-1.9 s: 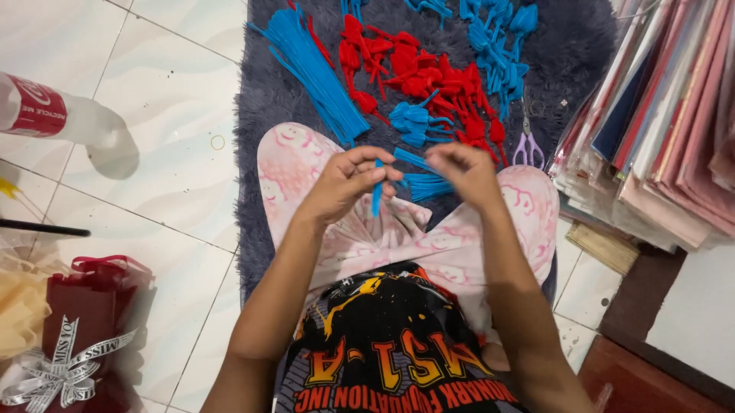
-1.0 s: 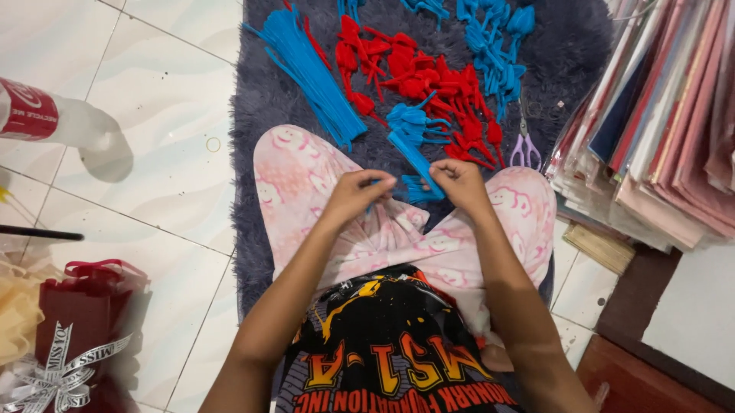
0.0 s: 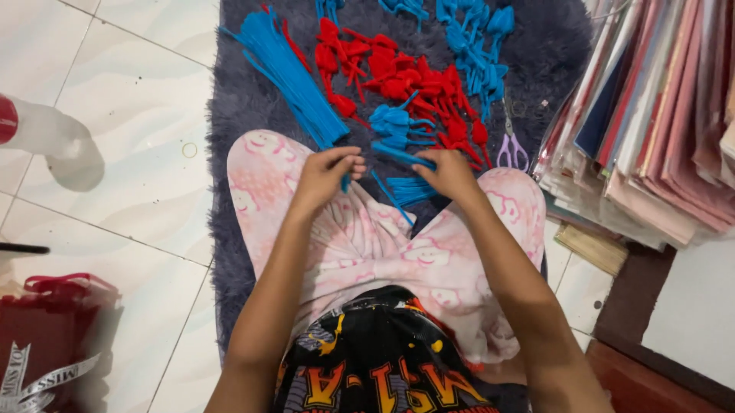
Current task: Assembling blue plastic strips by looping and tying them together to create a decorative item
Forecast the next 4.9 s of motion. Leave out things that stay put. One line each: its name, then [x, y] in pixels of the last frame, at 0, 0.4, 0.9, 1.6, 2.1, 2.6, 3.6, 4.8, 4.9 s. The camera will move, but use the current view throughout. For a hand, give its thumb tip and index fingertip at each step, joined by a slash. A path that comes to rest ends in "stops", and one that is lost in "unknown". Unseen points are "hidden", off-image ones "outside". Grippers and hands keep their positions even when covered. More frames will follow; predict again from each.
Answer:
folded blue pipe cleaner bunch: [346, 178] [346, 191] [347, 183] [338, 221] hidden hidden [357, 125] [364, 117] [365, 118]
short blue pipe cleaner: [390, 197] [388, 207] [340, 283] outside [288, 151] outside [358, 33] [361, 52] [363, 53]
left hand: [354, 160]/[361, 150] [364, 196]/[370, 182] [375, 214]/[381, 206] [365, 240]/[372, 237] [375, 142]/[373, 145] [381, 90]/[376, 85] [379, 104]/[377, 104] [371, 93]/[378, 83] [367, 86]/[375, 79]
right hand: [416, 169]/[417, 158] [405, 208]/[409, 204] [439, 212]/[433, 203] [496, 220]/[494, 210] [435, 130]/[436, 127] [385, 95]/[383, 96] [385, 111]/[382, 115] [382, 122]/[381, 133] [382, 121]/[381, 131]

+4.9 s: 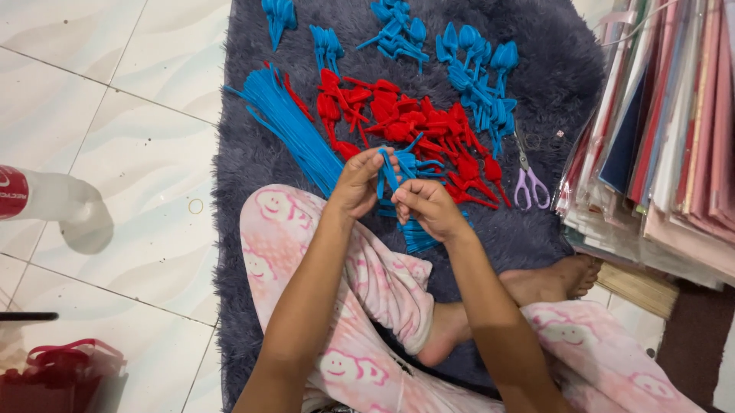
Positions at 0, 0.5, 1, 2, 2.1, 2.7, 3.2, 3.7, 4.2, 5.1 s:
folded blue pipe cleaner bunch: [380, 187] [376, 183] [391, 177] [385, 175] [388, 174] [395, 197] [389, 197] [347, 173] [340, 169] [285, 164]
short blue pipe cleaner: [389, 170] [389, 175] [406, 179] [409, 174] [410, 176] [399, 195] [390, 197] [347, 173] [324, 170] [288, 166]
left hand: [379, 157]/[387, 148] [378, 151]/[382, 152] [411, 171]/[409, 159] [407, 181]/[410, 159] [407, 179]/[410, 153] [408, 179]/[417, 165] [397, 178]/[405, 164] [347, 144]/[352, 133] [354, 163]/[363, 152] [272, 146]/[270, 137]
right hand: [399, 191]/[399, 200] [398, 191]/[396, 199] [409, 186]/[409, 182] [421, 174]/[420, 175] [420, 175]/[419, 174] [417, 184]/[415, 185] [415, 187]/[412, 188] [365, 190]/[364, 182] [357, 203]/[369, 197] [347, 170]/[349, 163]

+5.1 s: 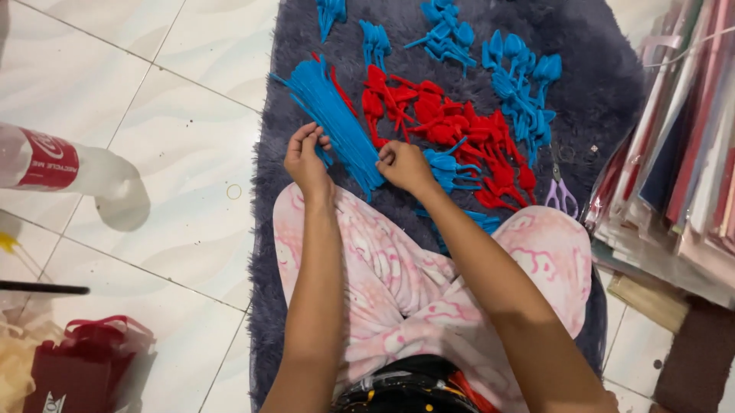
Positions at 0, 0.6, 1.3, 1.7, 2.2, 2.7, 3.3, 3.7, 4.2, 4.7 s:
folded blue pipe cleaner bunch: [323, 154] [330, 151] hidden hidden hidden hidden [243, 206] [342, 216] [355, 206] [360, 218]
short blue pipe cleaner: [325, 156] hidden hidden hidden hidden hidden [251, 195] [300, 200] [358, 206] hidden
small bunch of long blue pipe cleaners: [345, 124] [343, 128] [345, 113] [364, 115] [382, 96] [370, 112] [411, 114] [344, 117] [360, 122] [360, 122]
long blue pipe cleaner: hidden hidden hidden hidden hidden hidden [187, 160] [312, 174] [332, 174] [463, 226]
left hand: [312, 135]/[311, 125] [324, 138]/[326, 129] [360, 134]/[359, 139] [376, 143]/[373, 149] [369, 141]/[369, 145] [350, 130]/[342, 122] [235, 176]/[238, 175] [349, 191]/[350, 192] [358, 179]/[362, 176] [380, 230]/[382, 220]
right hand: [380, 166]/[382, 159] [364, 172]/[372, 166] [380, 169]/[378, 161] [394, 172]/[393, 170] [401, 157]/[397, 153] [411, 169]/[405, 169] [457, 171]/[451, 171] [369, 166]/[372, 155] [428, 208]/[418, 205] [556, 241]/[547, 231]

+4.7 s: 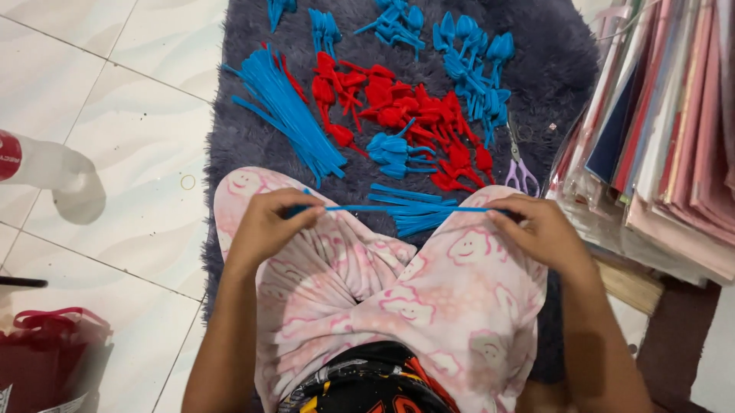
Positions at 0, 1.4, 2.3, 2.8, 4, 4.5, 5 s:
folded blue pipe cleaner bunch: [299, 206] hidden [358, 225] [341, 218] hidden [352, 215] [372, 206]
long blue pipe cleaner: [402, 209] [411, 150] [362, 209] [361, 220] [388, 233] [386, 223] [468, 191]
left hand: [320, 217]/[321, 207] [396, 199]/[393, 193] [358, 228]/[375, 198] [337, 188]/[347, 179] [384, 214]/[385, 200] [377, 213]/[380, 204] [373, 220]/[380, 169]
right hand: [493, 219]/[486, 210] [399, 206]/[396, 207] [390, 264]/[394, 275] [392, 266]/[395, 278] [390, 238]/[386, 242] [392, 242]/[391, 230] [440, 201]/[441, 198]

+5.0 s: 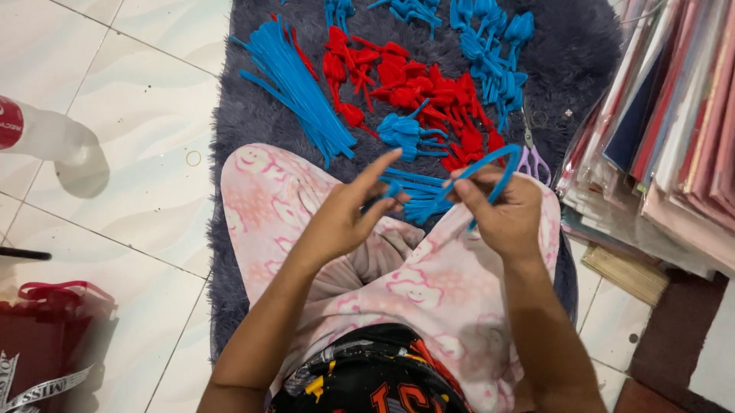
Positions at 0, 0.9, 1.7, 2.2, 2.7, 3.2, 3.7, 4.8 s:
folded blue pipe cleaner bunch: [388, 190] hidden hidden hidden [396, 199] hidden hidden [426, 267]
long blue pipe cleaner: [488, 178] [446, 201] [444, 206] [425, 207] [396, 182] [399, 210] [407, 218] [431, 267]
left hand: [388, 205]/[398, 152] [398, 218]/[417, 165] [395, 221]/[414, 169] [388, 225]/[397, 166] [396, 215]/[392, 155] [396, 223]/[406, 211] [391, 222]/[404, 207] [416, 275]/[420, 286]
right hand: [458, 187]/[459, 184] [427, 194]/[424, 197] [426, 196]/[422, 198] [412, 200]/[408, 205] [415, 204]/[406, 206] [434, 226]/[456, 235] [410, 226]/[400, 211] [442, 267]/[464, 268]

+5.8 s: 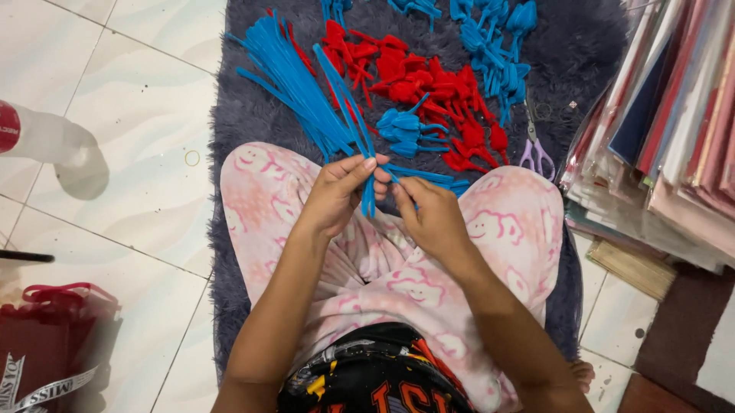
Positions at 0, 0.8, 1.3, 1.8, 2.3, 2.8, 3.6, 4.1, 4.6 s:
folded blue pipe cleaner bunch: [369, 193] [377, 183] [385, 202] [396, 218] [380, 237] [369, 272] [381, 266] [380, 262] [374, 284]
short blue pipe cleaner: [370, 195] [381, 182] [390, 205] [396, 221] [381, 239] [369, 276] [382, 268] [381, 264] [375, 288]
long blue pipe cleaner: [347, 106] [355, 105] [382, 108] [437, 134] [431, 205] [434, 258] [418, 198] [410, 236] [415, 289]
left hand: [370, 161]/[381, 159] [372, 158]/[382, 157] [387, 175]/[393, 178] [403, 193]/[410, 197] [397, 216]/[399, 224] [390, 259]/[392, 263] [397, 252]/[396, 253] [392, 250]/[397, 250] [394, 272]/[396, 277]
right hand: [394, 191]/[388, 192] [391, 196]/[397, 218] [422, 181]/[407, 183] [403, 173]/[419, 200] [410, 222]/[414, 212] [402, 246]/[396, 245] [406, 242]/[414, 239] [408, 237]/[404, 218] [405, 264]/[402, 261]

